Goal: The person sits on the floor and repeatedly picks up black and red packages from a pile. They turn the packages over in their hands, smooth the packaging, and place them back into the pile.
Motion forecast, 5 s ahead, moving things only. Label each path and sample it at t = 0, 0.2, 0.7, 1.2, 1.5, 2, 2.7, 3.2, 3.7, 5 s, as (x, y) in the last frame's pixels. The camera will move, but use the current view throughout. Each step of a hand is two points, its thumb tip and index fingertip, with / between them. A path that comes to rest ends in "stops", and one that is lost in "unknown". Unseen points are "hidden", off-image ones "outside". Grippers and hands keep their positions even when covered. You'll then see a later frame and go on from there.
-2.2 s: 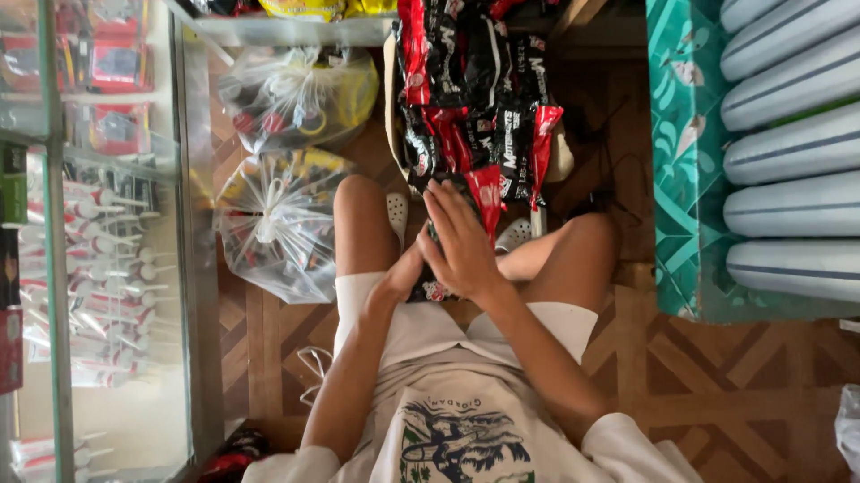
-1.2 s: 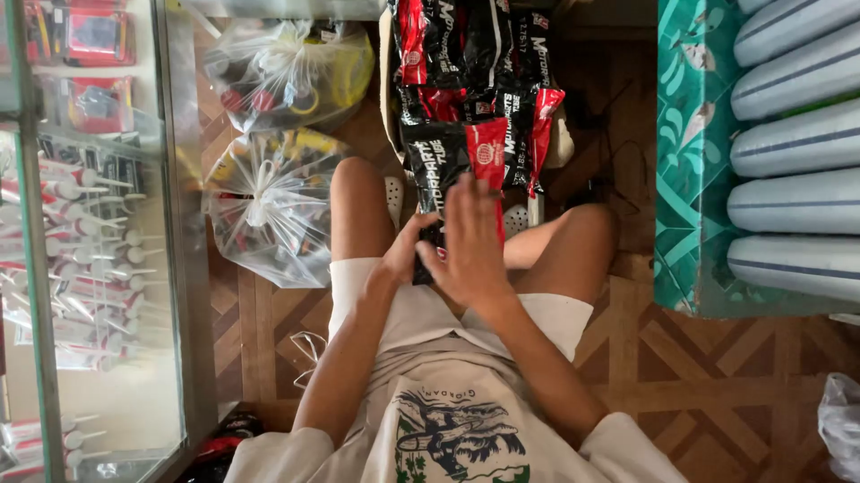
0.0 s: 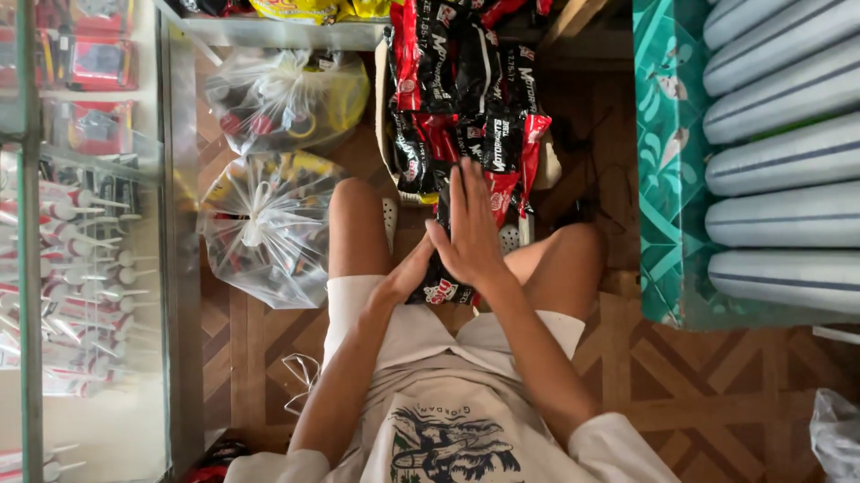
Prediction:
black and red tube package, size 1.85-17: (470, 231) (448, 216) (422, 200) (432, 208) (435, 213) (448, 227) (444, 215) (446, 227) (476, 212) (427, 226)
small dark wiping cloth: (451, 200) (450, 201) (453, 219) (457, 238) (459, 248) (435, 195) (445, 199) (494, 197) hidden hidden
left hand: (433, 229)/(442, 220) (419, 229)/(430, 214) (421, 229)/(427, 216) (434, 244)/(429, 214) (437, 246)/(429, 214) (440, 261)/(438, 212) (425, 235)/(431, 216) (436, 247)/(431, 214) (465, 233)/(427, 188) (402, 238)/(440, 230)
right hand: (427, 227)/(457, 174) (412, 253)/(428, 204) (428, 282)/(466, 227) (442, 260)/(462, 213) (466, 254)/(467, 231) (434, 210)/(435, 188) (448, 219)/(447, 202) (494, 206)/(497, 197) (492, 233)/(495, 218) (438, 292)/(468, 236)

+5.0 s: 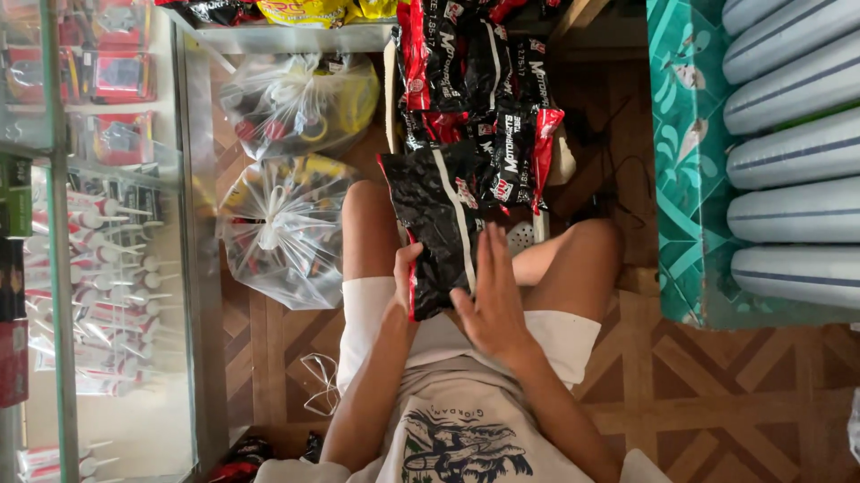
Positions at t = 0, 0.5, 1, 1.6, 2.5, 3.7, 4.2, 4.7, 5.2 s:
black and red tube package, size 1.85-17: (437, 228) (457, 251) (457, 271) (424, 244) (455, 279) (452, 276) (447, 286) (419, 240) (449, 263)
small dark wiping cloth: hidden hidden hidden hidden hidden (479, 239) (462, 220) (470, 255) (467, 214)
left hand: (412, 241)/(450, 232) (427, 263)/(457, 256) (447, 267)/(466, 274) (392, 239)/(427, 222) (451, 271)/(470, 287) (436, 260)/(460, 268) (443, 263)/(462, 276) (388, 234)/(420, 222) (440, 248)/(466, 248)
right hand: (448, 295)/(478, 239) (475, 243)/(502, 192) (447, 244)/(459, 203) (436, 312)/(468, 257) (455, 254)/(458, 217) (465, 282)/(463, 267) (458, 256)/(454, 227) (453, 309)/(449, 278) (460, 257)/(452, 229)

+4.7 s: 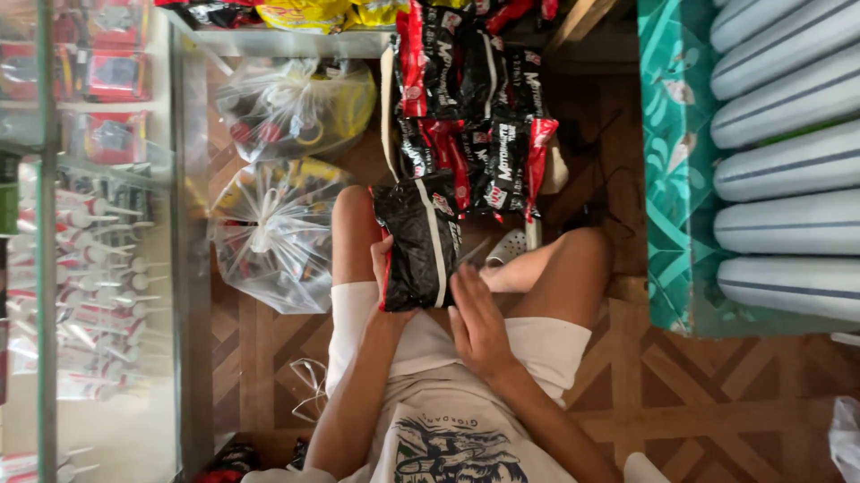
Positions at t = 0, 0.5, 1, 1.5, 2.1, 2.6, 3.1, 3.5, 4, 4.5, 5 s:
black and red tube package, size 1.85-17: (418, 243) (447, 267) (465, 241) (468, 257) (450, 215) (488, 46) (489, 53) stops
small dark wiping cloth: (469, 259) (468, 219) hidden hidden hidden hidden hidden hidden hidden hidden hidden
left hand: (388, 236)/(420, 225) (438, 252)/(464, 252) (455, 244)/(440, 210) (455, 264)/(432, 242) (436, 232)/(425, 216) (424, 236)/(426, 227) (436, 241)/(438, 230) (443, 248)/(444, 237) stops
right hand: (451, 313)/(448, 281) (459, 261)/(453, 233) (478, 271)/(484, 242) (482, 268)/(478, 252) (468, 246)/(467, 238) (494, 55)/(495, 51) (509, 88)/(536, 90) (473, 181)/(524, 157) (484, 179)/(520, 165) (487, 178)/(508, 159) (453, 180)/(480, 154)

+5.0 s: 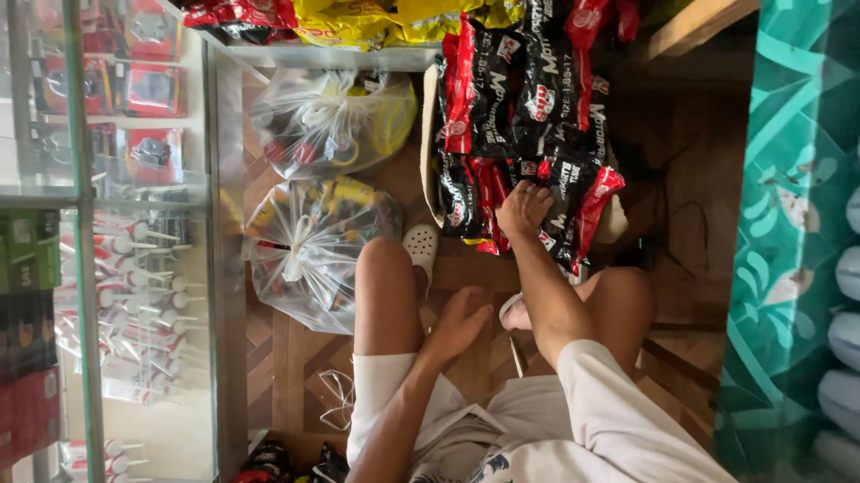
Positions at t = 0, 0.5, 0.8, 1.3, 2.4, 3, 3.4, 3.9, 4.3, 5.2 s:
black and red tube package, size 3.00-17: (524, 199) (519, 205) (525, 208) (527, 245) (479, 379) (494, 383) (496, 405) (484, 387) (493, 384) (490, 378)
left hand: (488, 307)/(483, 291) (494, 310)/(486, 291) (493, 308)/(486, 290) (485, 300)/(487, 289) (451, 330)/(486, 324) (485, 353)/(492, 328) (492, 386)/(497, 351) (469, 343)/(487, 332) (469, 324)/(494, 321) (456, 320)/(492, 320)
right hand: (499, 207)/(532, 180) (491, 205)/(529, 171) (498, 207)/(535, 173) (508, 238)/(541, 210) (465, 431)/(493, 365) (488, 389)/(542, 333) (517, 359)/(519, 342) (485, 405)/(509, 349) (463, 393)/(508, 325) (469, 401)/(522, 331)

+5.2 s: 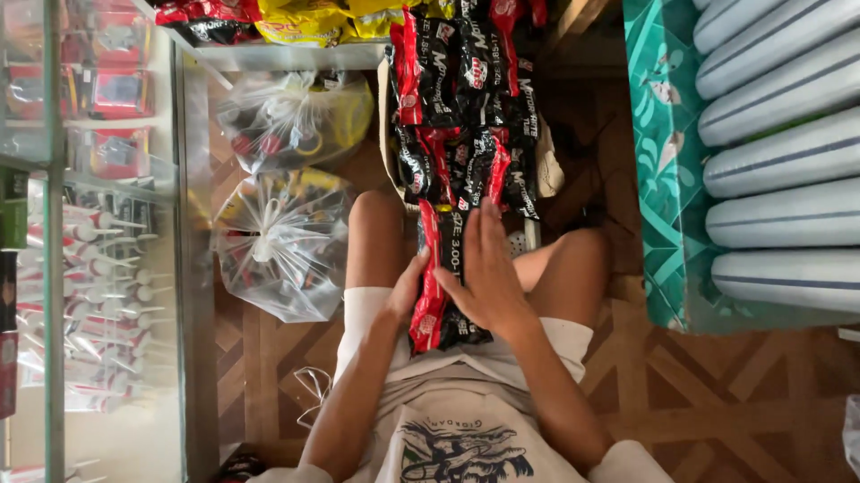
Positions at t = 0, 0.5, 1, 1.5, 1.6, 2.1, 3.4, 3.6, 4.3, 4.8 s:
black and red tube package, size 3.00-17: (451, 275) (430, 254) (428, 247) (433, 244) (431, 244) (429, 244) (454, 307) (446, 281) (463, 262) (459, 267)
left hand: (422, 248)/(454, 251) (381, 243)/(411, 229) (381, 241)/(422, 226) (385, 243)/(425, 228) (381, 241)/(423, 231) (386, 236)/(429, 228) (443, 270)/(445, 243) (424, 249)/(432, 233) (438, 250)/(433, 221) (430, 245)/(445, 234)
right hand: (432, 276)/(470, 214) (401, 358)/(416, 285) (406, 319)/(447, 256) (413, 325)/(457, 257) (404, 345)/(436, 270) (403, 338)/(425, 277) (460, 266)/(490, 197) (461, 317)/(469, 242) (535, 268)/(535, 229) (447, 290)/(481, 226)

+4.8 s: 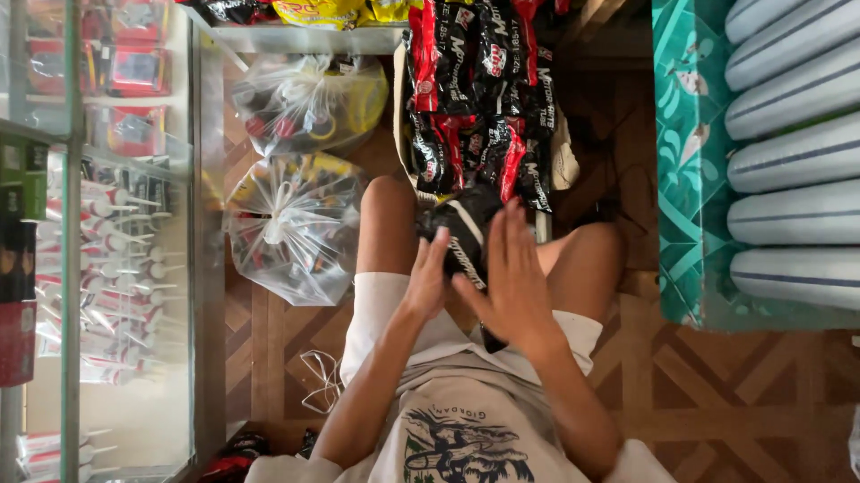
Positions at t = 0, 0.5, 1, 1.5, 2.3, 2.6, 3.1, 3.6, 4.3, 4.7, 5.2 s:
black and red tube package, size 3.00-17: (468, 258) (467, 266) (465, 249) (465, 262) (459, 282) (463, 283) (444, 243) (461, 236) (484, 235) (477, 224) (482, 225)
small dark wiping cloth: hidden hidden hidden hidden hidden hidden hidden (506, 289) (612, 232) (507, 274) hidden
left hand: (439, 233)/(454, 223) (429, 233)/(464, 228) (403, 225)/(448, 220) (416, 227)/(456, 219) (440, 240)/(458, 225) (458, 250)/(463, 225) (425, 215)/(437, 204) (428, 204)/(426, 188) (443, 221)/(437, 205) (440, 213)/(432, 197) (443, 217)/(431, 201)
right hand: (456, 278)/(494, 215) (448, 282)/(486, 216) (422, 317)/(449, 250) (439, 285)/(467, 222) (458, 307)/(484, 241) (441, 281)/(484, 210) (463, 331)/(461, 284) (514, 308)/(515, 274) (531, 260)/(538, 228) (507, 284)/(515, 260) (519, 267)/(533, 242)

